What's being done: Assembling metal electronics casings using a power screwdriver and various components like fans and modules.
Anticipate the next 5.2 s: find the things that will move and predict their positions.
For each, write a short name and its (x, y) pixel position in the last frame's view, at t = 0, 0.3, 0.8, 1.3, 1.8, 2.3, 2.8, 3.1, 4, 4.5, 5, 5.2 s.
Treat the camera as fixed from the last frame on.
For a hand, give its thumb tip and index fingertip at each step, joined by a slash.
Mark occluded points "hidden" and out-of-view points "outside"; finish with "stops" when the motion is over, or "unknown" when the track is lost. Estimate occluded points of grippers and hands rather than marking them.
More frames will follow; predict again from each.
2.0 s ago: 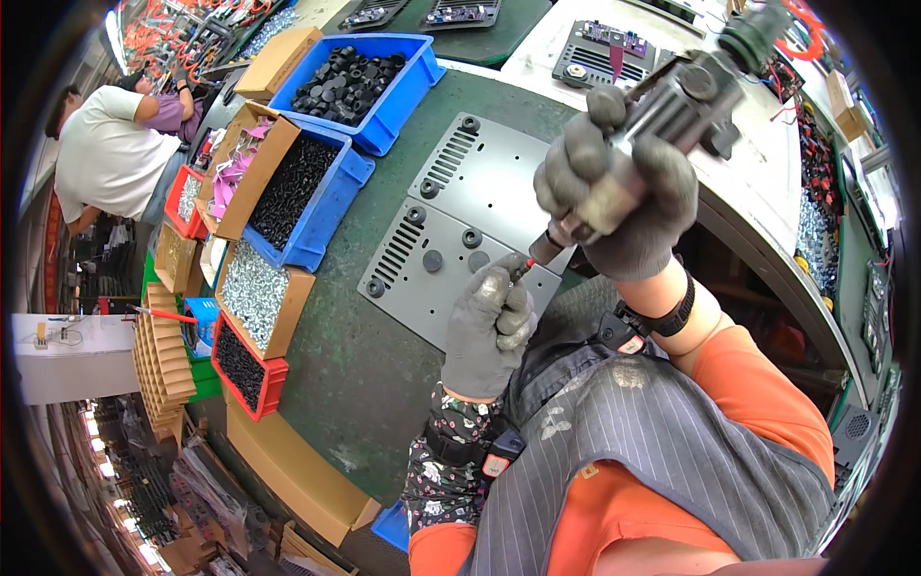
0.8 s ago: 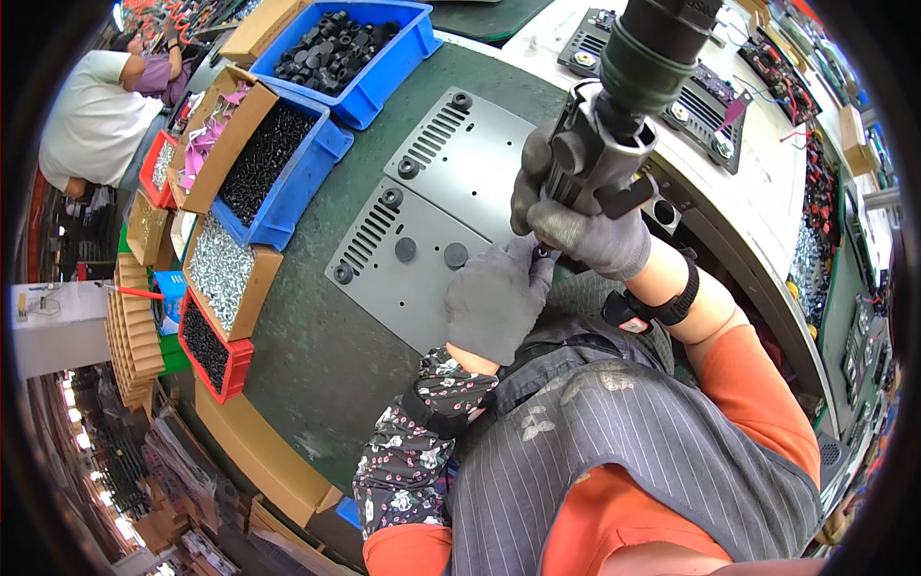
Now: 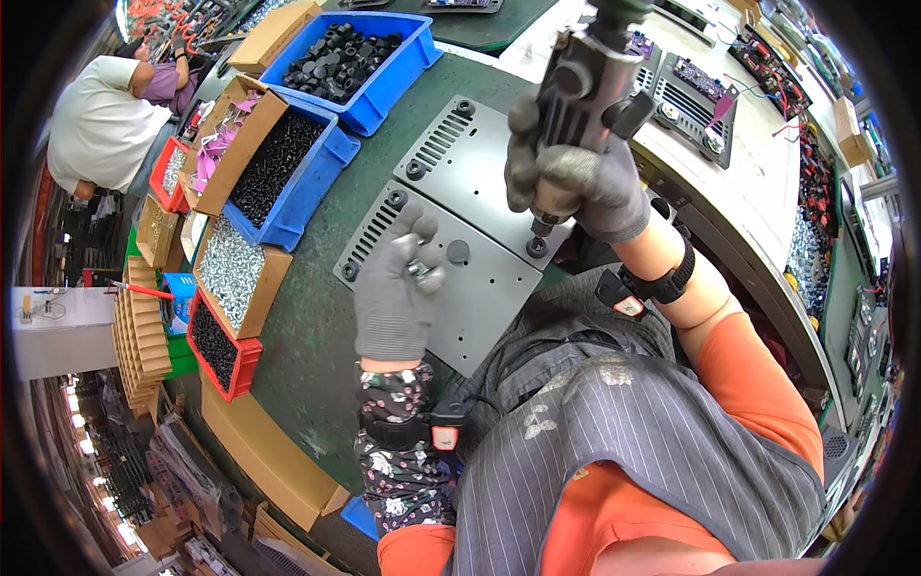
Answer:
pneumatic screwdriver: (578, 108) (590, 125) (568, 135) (624, 176) (603, 138) (631, 154) (590, 186) (560, 208) (566, 155) (582, 163) (612, 168) (567, 198)
round black rubber foot: (458, 252) (458, 252) (458, 252) (458, 252) (458, 252) (468, 263) (517, 282) (514, 284) (498, 295) (498, 295) (498, 295) hidden
round black rubber foot: (409, 246) (409, 246) (409, 246) (409, 246) (409, 246) (409, 246) (409, 246) (409, 246) (409, 246) (409, 246) (432, 294) (441, 312)
left hand: (412, 229)/(422, 209) (416, 264)/(430, 242) (443, 286)/(452, 263) (462, 288)/(478, 268) (468, 280)/(465, 260) (490, 270)/(477, 256) (526, 292)/(512, 276) (510, 288)/(491, 278) (405, 281)/(436, 264) (427, 296)/(452, 282) (433, 286)/(430, 268) (429, 314)/(416, 289)
right hand: (538, 163)/(517, 123) (550, 170)/(511, 116) (499, 189)/(476, 130) (562, 233)/(522, 150) (609, 114)/(580, 112) (619, 171)/(578, 135) (510, 259)/(513, 214) (495, 276)/(493, 259) (461, 248)/(444, 149) (535, 213)/(494, 140) (576, 221)/(531, 163) (529, 249)/(496, 194)

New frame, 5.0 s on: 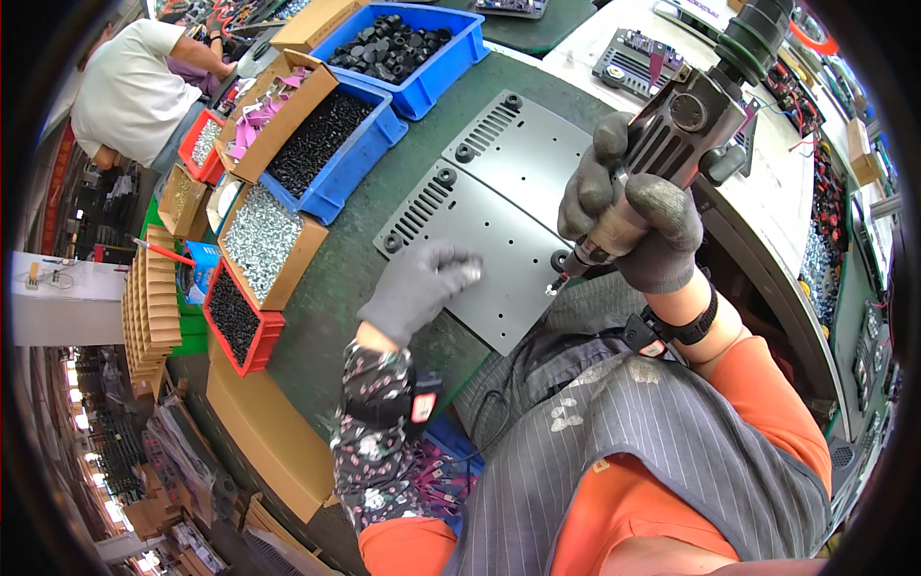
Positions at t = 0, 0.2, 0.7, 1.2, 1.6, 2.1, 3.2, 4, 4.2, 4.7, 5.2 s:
pneumatic screwdriver: (669, 144) (632, 166) (564, 234) (494, 265) (502, 282) (595, 208) (547, 322) (522, 309) (522, 311) (520, 311) (540, 319)
round black rubber foot: (480, 269) (487, 289) (503, 334) stops
left hand: (476, 265)/(473, 248) (468, 294)/(456, 269) (514, 344)/(498, 324) (516, 342)/(497, 328) (437, 301)/(433, 287) (234, 241)/(237, 236) (471, 301)/(466, 269) (248, 314)/(234, 306) (238, 314)/(232, 309) (232, 319)/(231, 308) (313, 317)/(320, 303)
right hand: (642, 185)/(599, 137) (600, 207)/(567, 161) (499, 314)/(481, 250) (462, 348)/(427, 310) (468, 354)/(430, 309) (582, 270)/(530, 199) (558, 331)/(519, 320) (520, 343)/(508, 318) (521, 345)/(509, 318) (519, 345)/(507, 318) (554, 366)/(517, 333)

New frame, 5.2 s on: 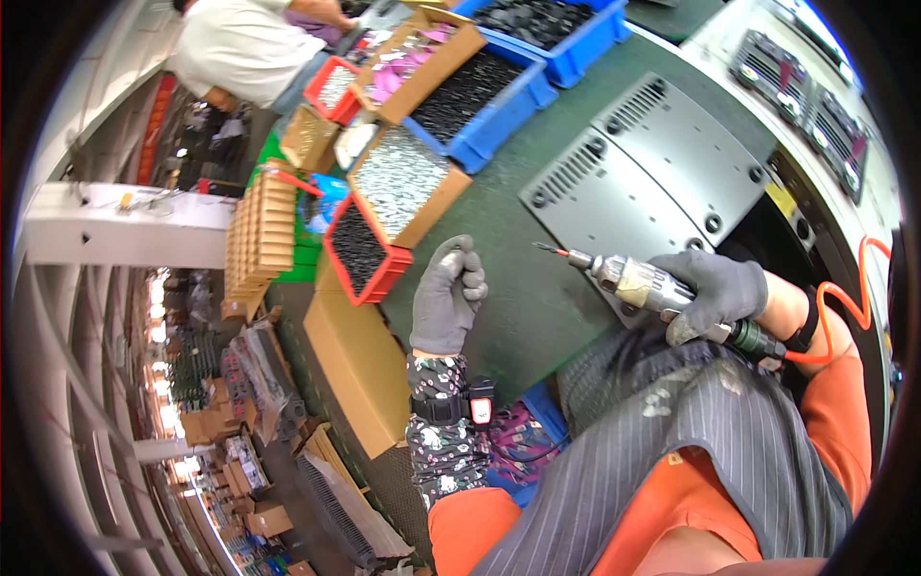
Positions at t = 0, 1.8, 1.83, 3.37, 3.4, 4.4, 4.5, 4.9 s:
pneumatic screwdriver: (669, 295) (841, 303) (840, 302) (831, 303) (830, 303) (774, 302) (770, 307) (786, 304)
left hand: (449, 255)/(458, 244) (575, 194)/(588, 181) (577, 195)/(589, 182) (593, 202)/(599, 184) (597, 204)/(602, 185) (593, 236)/(603, 233) (588, 238)/(598, 236) (601, 307)/(611, 289)
right hand: (674, 344)/(645, 305) (770, 367)/(761, 319) (770, 367)/(761, 319) (768, 362)/(762, 317) (767, 362)/(762, 316) (714, 354)/(688, 303) (711, 355)/(683, 306) (716, 364)/(683, 296)

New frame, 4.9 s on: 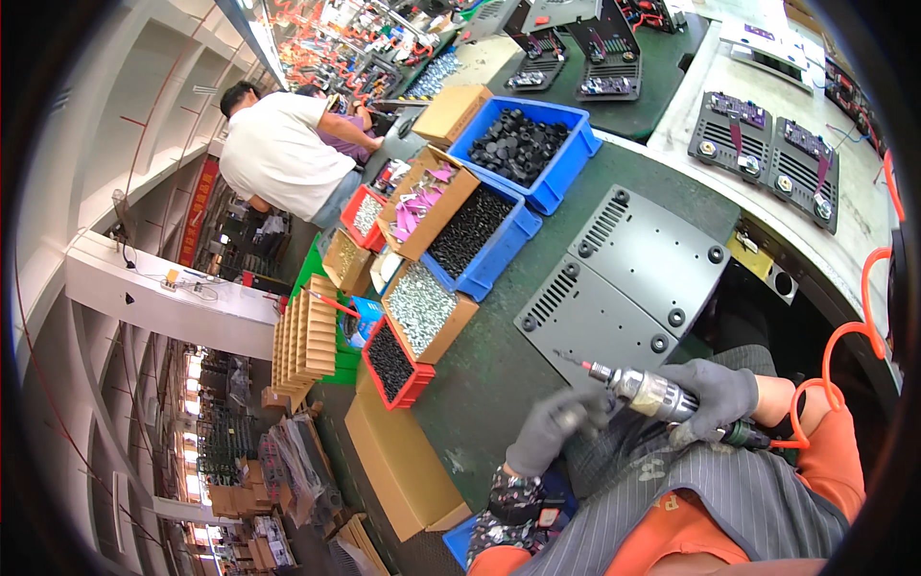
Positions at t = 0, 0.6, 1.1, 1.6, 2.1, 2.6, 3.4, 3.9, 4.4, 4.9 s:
pneumatic screwdriver: (673, 402) (742, 371) (754, 386) (734, 367) (737, 369) (840, 351) (814, 257) stops
gray L-shaped metal casing: (597, 328) (598, 341) (593, 336) (596, 334) (601, 331) (581, 338) (577, 333) (598, 348) (559, 357) (581, 314)
gray L-shaped metal casing: (651, 259) (651, 259) (651, 259) (651, 259) (651, 259) (651, 259) (651, 259) (695, 240) (632, 260) (640, 246)
left hand: (576, 408)/(591, 391) (636, 428)/(617, 416) (602, 324)/(567, 322) (602, 326)/(570, 321) (603, 327)/(573, 321) (523, 401)/(514, 362) (543, 406)/(513, 390) (516, 444)/(463, 418) (578, 431)/(563, 419) (591, 390)/(571, 374)
right hand: (678, 444)/(645, 391) (732, 422)/(703, 370) (733, 435)/(712, 387) (718, 420)/(701, 379) (715, 416)/(693, 373) (814, 364)/(818, 352) (732, 301)/(709, 325) (767, 258)/(757, 251) (678, 281)/(688, 217) (806, 254)/(819, 203)

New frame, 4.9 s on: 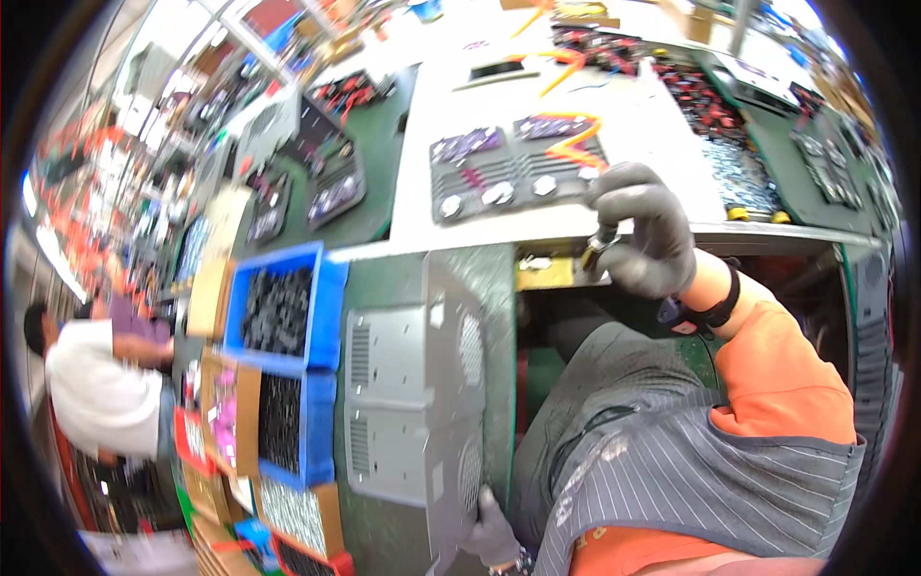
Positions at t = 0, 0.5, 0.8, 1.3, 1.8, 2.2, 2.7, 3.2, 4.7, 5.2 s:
gray L-shaped metal casing: (420, 464) (436, 477) (436, 477) (436, 477) (436, 477) (436, 477) (436, 477) (436, 477) (436, 477) (425, 453)
gray L-shaped metal casing: (417, 346) (417, 346) (417, 346) (417, 346) (417, 346) (417, 346) (417, 346) (446, 335) (410, 366) (410, 366)
red and black rocker switch: hidden hidden hidden hidden (693, 225) (515, 331) (445, 295) (438, 273) (437, 281) (437, 281)
red and black rocker switch: hidden hidden hidden hidden hidden hidden hidden hidden (433, 403) (459, 431)
left hand: (485, 489)/(458, 489) (509, 447)/(484, 438) (529, 443)/(507, 437) (541, 498)/(533, 492) (600, 369)/(598, 355) (541, 394)/(560, 369) (429, 385)/(396, 378) (446, 294)/(400, 308) (425, 504)/(350, 444) (470, 501)/(434, 506)
right hand: (603, 254)/(595, 197) (694, 185)/(708, 193) (706, 156)/(707, 148) (704, 131)/(697, 117) (707, 230)/(689, 204) (538, 355)/(505, 340) (449, 298)/(460, 319) (460, 290)/(422, 235) (477, 459)/(435, 451) (477, 482)/(467, 452)

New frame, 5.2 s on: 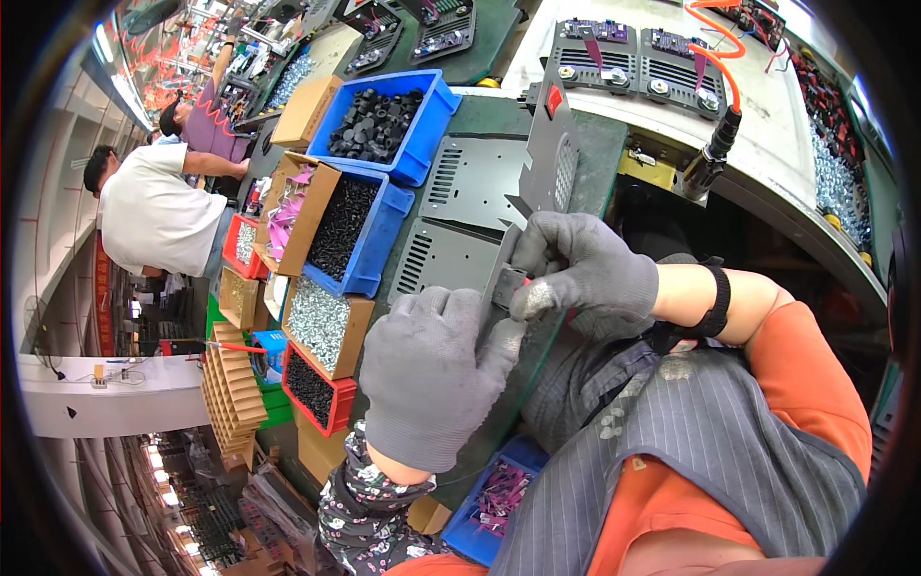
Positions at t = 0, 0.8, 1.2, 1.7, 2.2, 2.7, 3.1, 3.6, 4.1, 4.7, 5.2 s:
gray L-shaped metal casing: (475, 281) (473, 273) (466, 270) (476, 306) stops
gray L-shaped metal casing: (511, 173) (511, 173) (511, 173) (505, 188) (535, 182) (553, 148) (554, 130) (558, 124) (568, 146) (560, 175) (531, 193)
red and black rocker switch: (553, 98) (553, 98) (553, 98) (553, 123) hidden hidden hidden hidden hidden hidden (597, 117)
red and black rocker switch: (511, 287) (493, 266) (494, 256) (497, 294) (504, 287) (488, 285) stops
black cooling fans: hidden hidden hidden hidden hidden hidden hidden hidden hidden (357, 486) (445, 254)
left hand: (509, 324)/(470, 315) (507, 309)/(473, 317) (485, 313)/(459, 312) (524, 369)/(506, 355) (516, 365)/(507, 349) (406, 489)/(401, 491) (436, 458)/(429, 457) (460, 433)/(451, 434) (451, 432)/(440, 434) (351, 484)/(346, 484) (411, 270)/(424, 265)
right hand: (523, 307)/(524, 276) (526, 269)/(518, 202) (529, 285)/(500, 225) (570, 102)/(552, 87) (607, 104)/(593, 120) (620, 100)/(627, 121) (631, 113)/(635, 134) (624, 120)/(624, 139) (631, 142)/(621, 160) (622, 103)/(600, 116) (585, 137)/(578, 117)

